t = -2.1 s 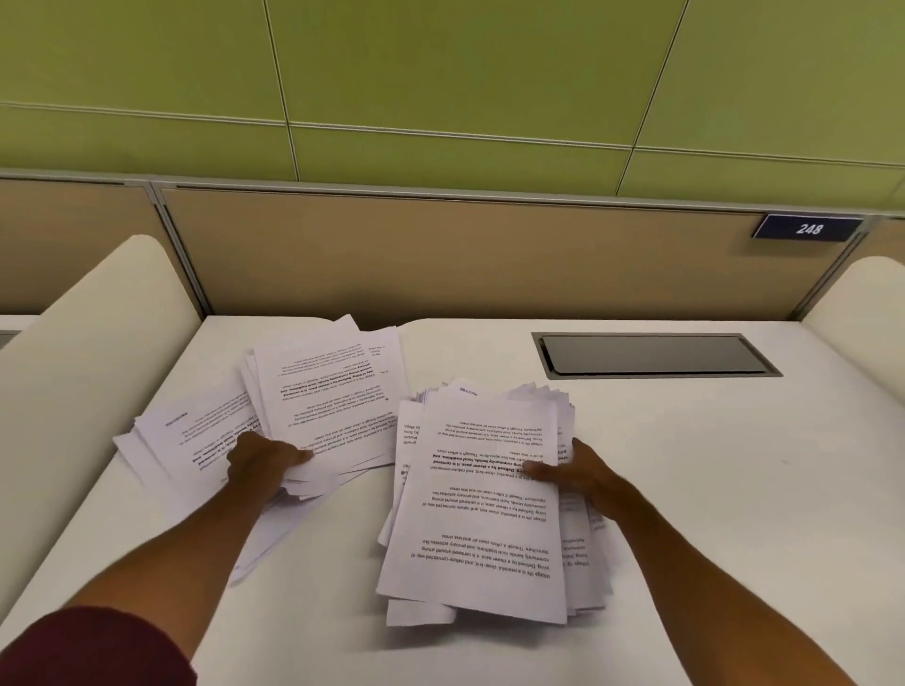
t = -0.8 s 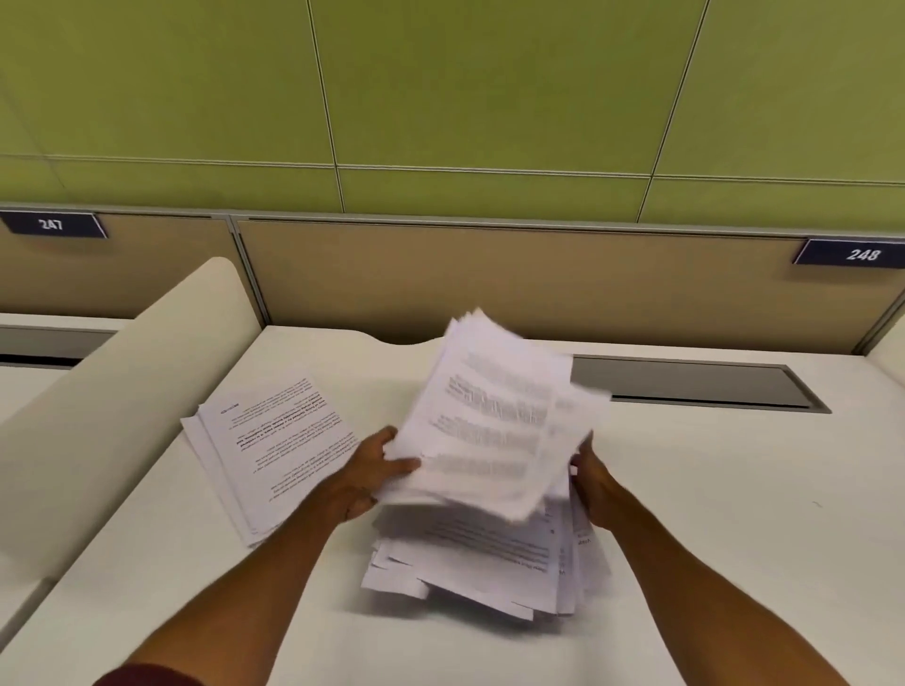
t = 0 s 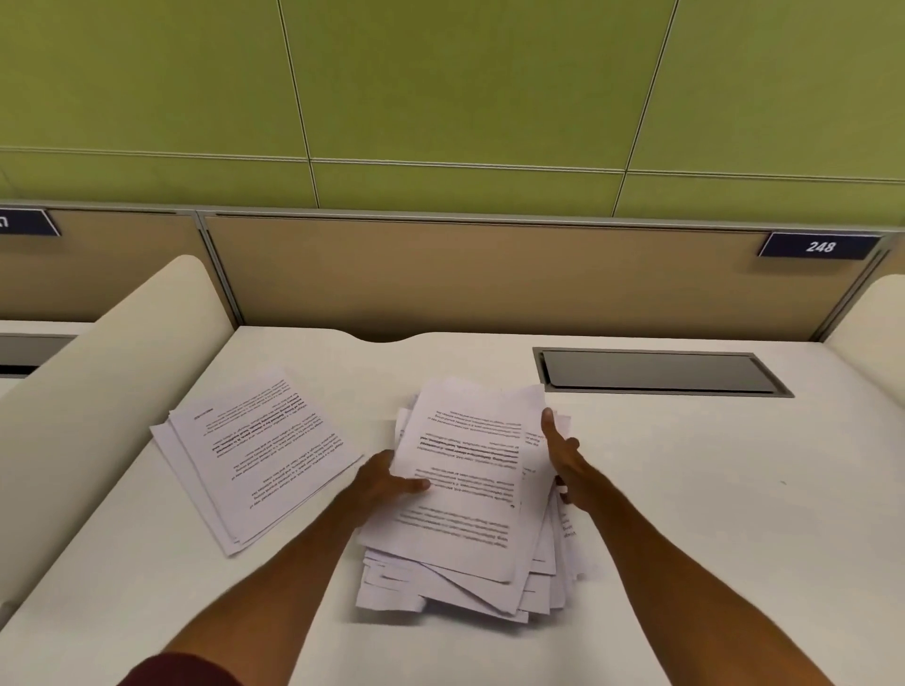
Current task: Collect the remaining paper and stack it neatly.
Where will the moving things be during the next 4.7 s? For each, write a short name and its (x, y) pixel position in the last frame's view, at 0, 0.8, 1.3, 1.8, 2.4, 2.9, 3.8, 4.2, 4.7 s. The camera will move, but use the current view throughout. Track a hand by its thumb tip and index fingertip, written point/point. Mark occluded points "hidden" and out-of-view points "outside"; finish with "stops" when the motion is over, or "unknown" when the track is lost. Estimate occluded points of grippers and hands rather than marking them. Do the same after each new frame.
thick stack of printed paper: (474, 530) (476, 501) (476, 501) (476, 501) (472, 506) (471, 497) (516, 335) (507, 403) (519, 356)
thin bunch of printed sheets: (257, 455) (271, 443) (331, 401) (408, 338) (474, 484) hidden hidden hidden hidden
left hand: (435, 486)/(396, 458) (279, 480)/(219, 487) (309, 431)/(301, 416) (367, 377)/(370, 360) (427, 493)/(411, 464) (441, 491)/(406, 465) (465, 347)/(463, 336) (476, 362)/(457, 346) (473, 337)/(463, 331)
right hand: (547, 411)/(559, 437) (525, 431)/(534, 455) (555, 419)/(540, 464) (567, 425)/(541, 473) (566, 420)/(538, 470) (524, 478)/(518, 473) (563, 362)/(558, 346) (563, 377)/(564, 361) (567, 344)/(570, 336)

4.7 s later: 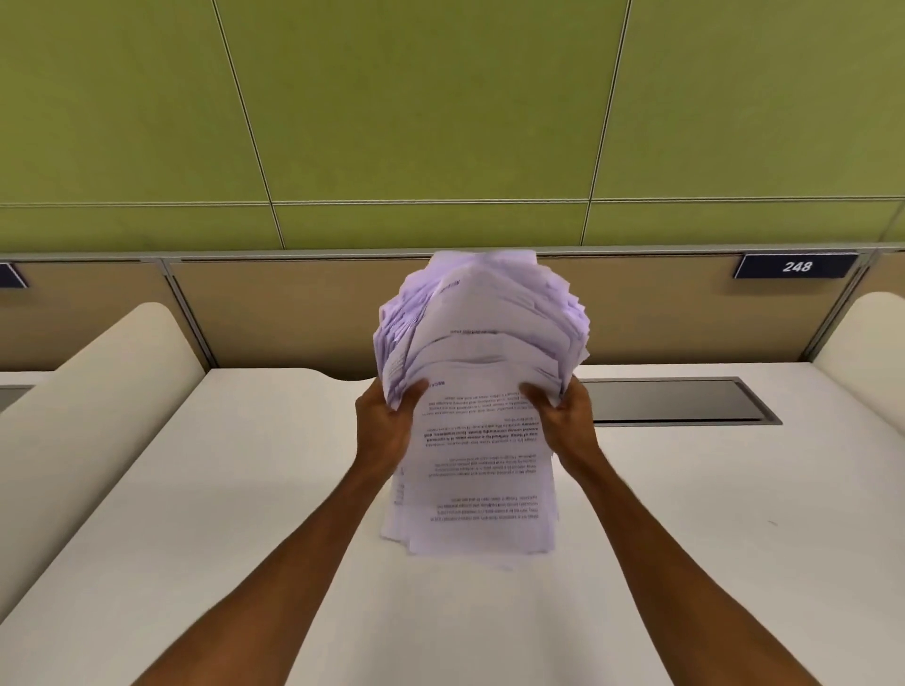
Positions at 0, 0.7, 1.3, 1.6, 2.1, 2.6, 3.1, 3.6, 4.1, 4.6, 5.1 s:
thick stack of printed paper: (478, 399) (481, 372) (474, 463) (477, 528) (476, 566) (470, 572) (468, 573) (467, 504) (459, 520) (458, 526) (459, 529)
left hand: (423, 384)/(413, 378) (436, 381)/(406, 359) (425, 358)/(402, 339) (430, 448)/(404, 431) (399, 506)/(371, 520) (380, 571)/(333, 591) (436, 663)/(391, 644) (421, 560)/(375, 539) (399, 508)/(382, 523) (416, 520)/(379, 517) (419, 529)/(391, 525)
right hand: (524, 386)/(529, 376) (527, 385)/(533, 374) (510, 365)/(510, 355) (499, 447)/(507, 438) (531, 485)/(550, 486) (561, 523)/(591, 538) (550, 646)/(577, 618) (540, 542)/(560, 530) (512, 483)/(543, 489) (500, 505)/(528, 488) (504, 513)/(508, 500)

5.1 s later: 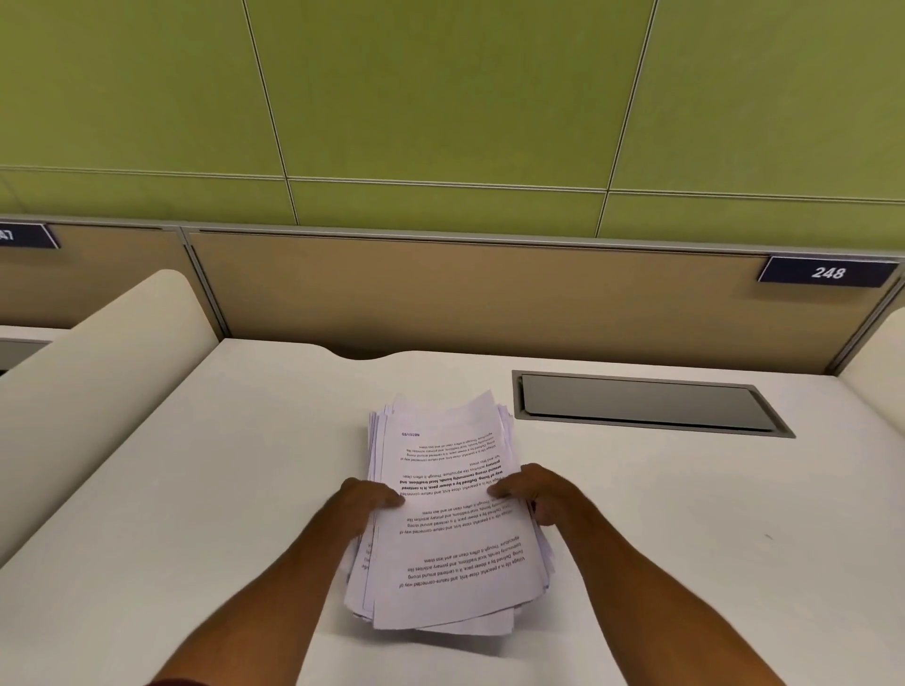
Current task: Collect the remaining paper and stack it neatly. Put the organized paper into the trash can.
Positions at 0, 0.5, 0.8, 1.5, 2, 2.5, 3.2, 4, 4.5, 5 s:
thick stack of printed paper: (445, 512) (450, 386) (454, 389) (447, 502) (413, 538) (254, 680) outside outside outside outside
left hand: (403, 507)/(378, 502) (405, 407)/(389, 385) (405, 401)/(388, 378) (379, 472)/(394, 479) (287, 483)/(345, 498) (16, 665)/(159, 632) unknown
right hand: (489, 500)/(496, 488) (496, 404)/(501, 385) (497, 401)/(503, 380) (488, 482)/(484, 456) (475, 446)/(445, 470) (323, 531)/(297, 571) outside outside outside outside

